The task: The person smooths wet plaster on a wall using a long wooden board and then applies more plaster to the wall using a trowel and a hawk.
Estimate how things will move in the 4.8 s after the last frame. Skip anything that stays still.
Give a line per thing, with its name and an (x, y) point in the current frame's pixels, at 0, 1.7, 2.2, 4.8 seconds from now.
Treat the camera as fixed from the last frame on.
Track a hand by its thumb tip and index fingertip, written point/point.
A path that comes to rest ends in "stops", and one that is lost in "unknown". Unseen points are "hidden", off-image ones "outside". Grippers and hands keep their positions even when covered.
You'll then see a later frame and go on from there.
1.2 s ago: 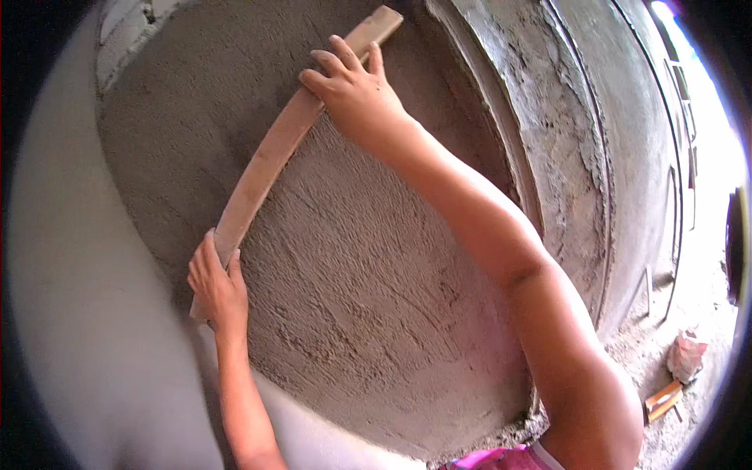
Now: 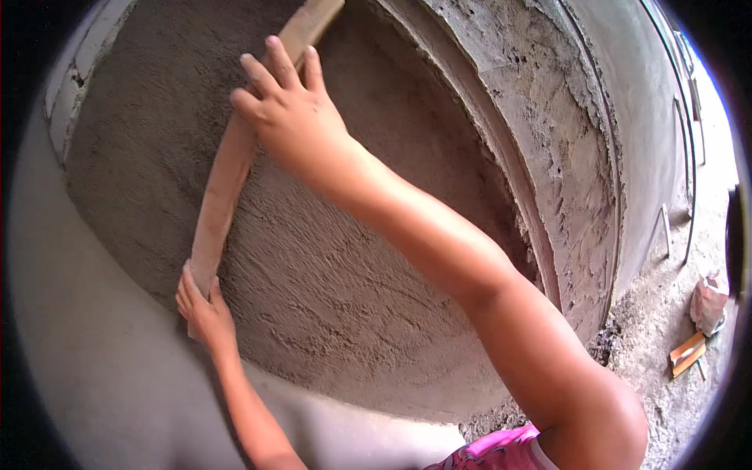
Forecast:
long wooden board: (237, 143) (434, 314) (407, 327) (403, 362)
left hand: (214, 278)/(186, 264) (380, 384)/(364, 375) (381, 370)/(361, 365) (371, 402)/(359, 401)
right hand: (261, 126)/(242, 94) (453, 316)/(441, 305) (459, 267)/(443, 262) unknown

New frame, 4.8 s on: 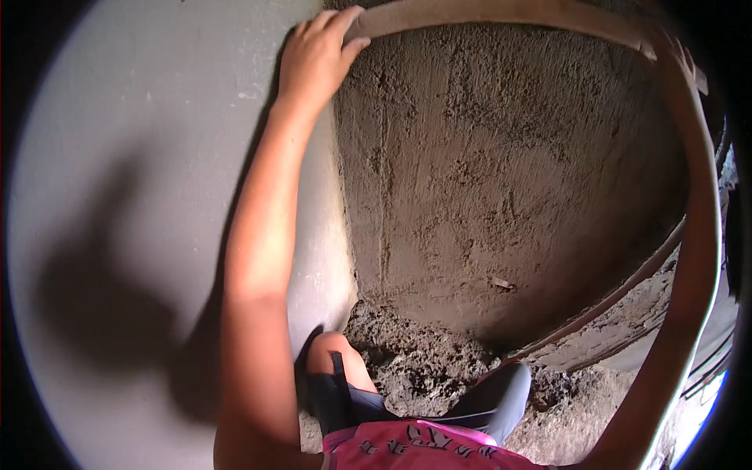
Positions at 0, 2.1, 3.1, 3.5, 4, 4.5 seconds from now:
long wooden board: (517, 9) (522, 104) (530, 112) (497, 175) (501, 210) (497, 149)
left hand: (367, 40)/(361, 9) (377, 121)/(371, 94) (395, 127)/(392, 100) (374, 195)/(369, 172) (379, 221)/(373, 199) (378, 165)/(374, 141)

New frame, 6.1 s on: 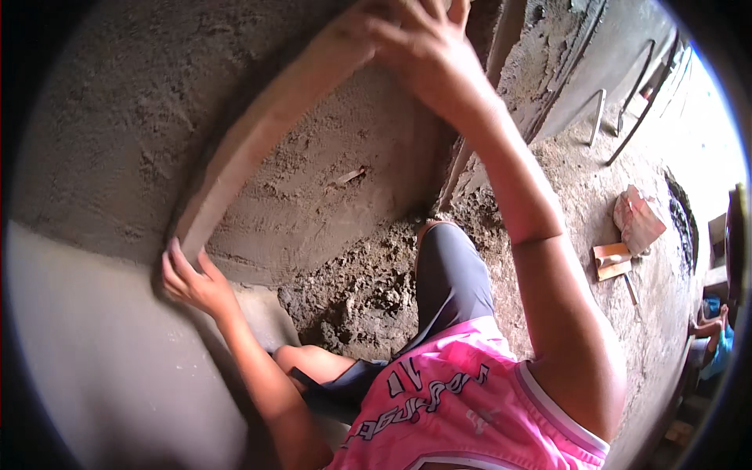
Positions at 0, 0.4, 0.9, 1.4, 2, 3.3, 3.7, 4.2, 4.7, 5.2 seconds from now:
long wooden board: (288, 100) (318, 166) (238, 35) (318, 178) (240, 78) (310, 192) (320, 196) (297, 103) (339, 184) (282, 68)
left hand: (200, 245)/(176, 236) (232, 271)/(214, 263) (180, 228)/(151, 230) (230, 270)/(212, 262) (175, 239)/(148, 238) (234, 258)/(262, 245) (239, 249)/(256, 243) (208, 227)/(228, 212) (256, 252)/(273, 248) (198, 217)/(222, 203)
right hand: (391, 47)/(362, 22) (379, 147)/(355, 132) outside (379, 160)/(360, 141) (370, 2)/outside (387, 157)/(370, 138) (392, 163)/(386, 167) (352, 58)/(377, 54) (371, 161)/(385, 154) (336, 5)/(370, 6)

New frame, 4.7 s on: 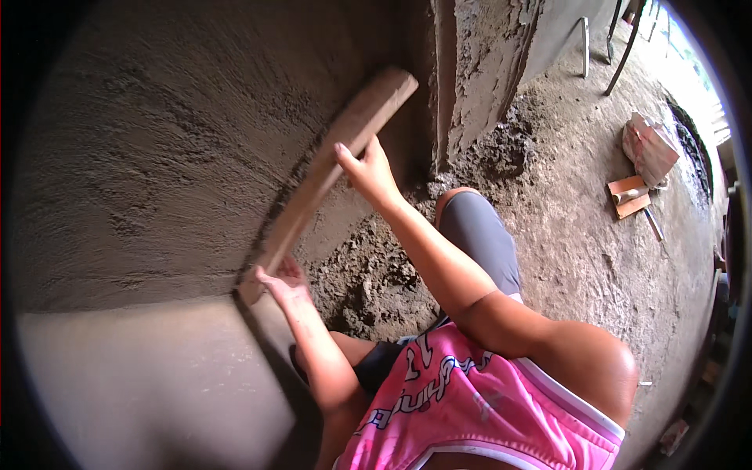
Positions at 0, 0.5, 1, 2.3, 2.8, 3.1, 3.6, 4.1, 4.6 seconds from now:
long wooden board: (317, 179) (207, 96) (298, 135) (321, 217) (266, 197) (230, 195) (304, 206) (223, 202) (309, 208)
left hand: (258, 265)/(275, 256) (186, 255)/(205, 234) (233, 264)/(247, 252) (271, 278)/(286, 268) (227, 270)/(242, 251) (196, 259)/(212, 242) (265, 270)/(282, 255) (184, 263)/(201, 247) (267, 268)/(284, 259)
right hand: (338, 149)/(354, 137) (216, 23)/(266, 3) (305, 115)/(327, 92) (358, 172)/(361, 175) (327, 91)/(330, 83) (316, 57)/(318, 56) (324, 137)/(340, 118) (316, 70)/(315, 72) (342, 139)/(351, 136)

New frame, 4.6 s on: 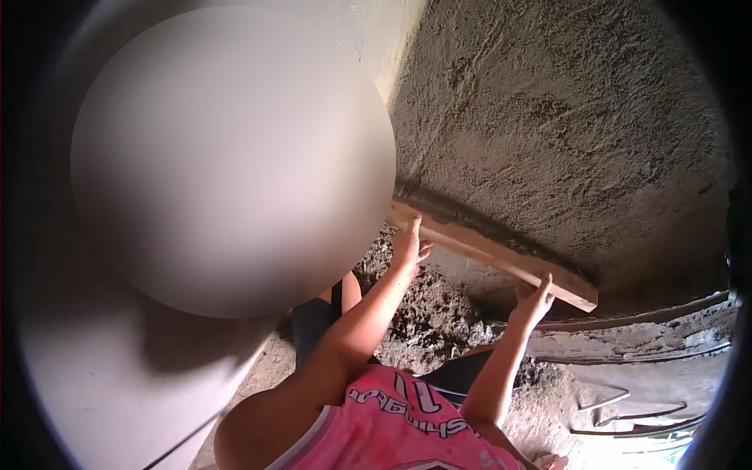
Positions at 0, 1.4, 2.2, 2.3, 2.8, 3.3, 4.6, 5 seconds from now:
long wooden board: (491, 250) (555, 150) (472, 251) (466, 250) (482, 253) (488, 221) (481, 234) (500, 226)
left hand: (420, 210)/(425, 225) (513, 74)/(502, 94) (403, 201)/(410, 217) (400, 219)/(404, 236) (400, 218)/(411, 230) (408, 188)/(423, 197) (412, 211)/(416, 219) (433, 192)/(435, 200)
right hand: (553, 274)/(546, 273) (616, 260)/(603, 246) (523, 271)/(516, 271) (525, 274)/(517, 275) (524, 265)/(515, 269) (563, 244)/(552, 245) (556, 250)/(540, 252) (589, 257)/(575, 253)

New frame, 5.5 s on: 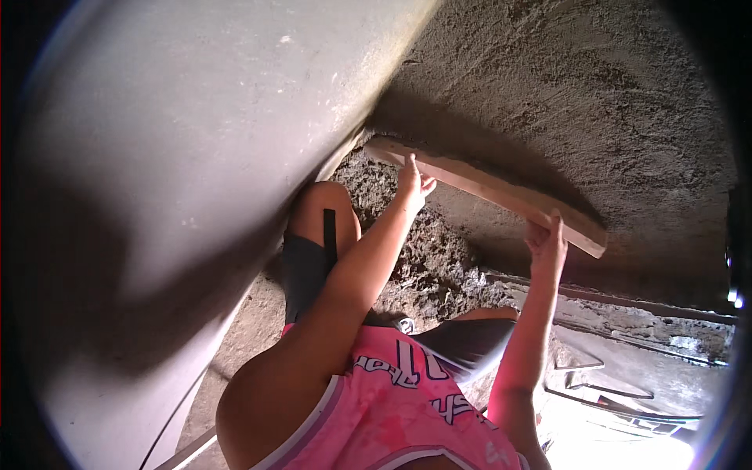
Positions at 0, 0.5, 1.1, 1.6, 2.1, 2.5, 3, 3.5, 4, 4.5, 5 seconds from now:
long wooden board: (491, 189) (533, 163) (528, 190) (469, 182) (501, 178) (466, 187) (477, 174) (536, 171) (501, 185) (562, 181) (680, 166)
left hand: (410, 151)/(419, 161) (456, 108)/(455, 116) (443, 155)/(449, 165) (397, 152)/(407, 158) (433, 141)/(429, 147) (395, 158)/(406, 165) (402, 143)/(414, 149) (461, 121)/(452, 127) (419, 136)/(429, 141) (454, 106)/(460, 114) (564, 37)/(544, 63)
right hand: (559, 213)/(541, 216) (621, 223)/(608, 215) (614, 230)/(600, 224) (521, 198)/(513, 200) (581, 226)/(565, 221) (517, 199)/(508, 201) (535, 192)/(525, 193) (616, 233)/(603, 223) (560, 215)/(547, 213) (629, 223)/(608, 222) (725, 233)/(711, 225)

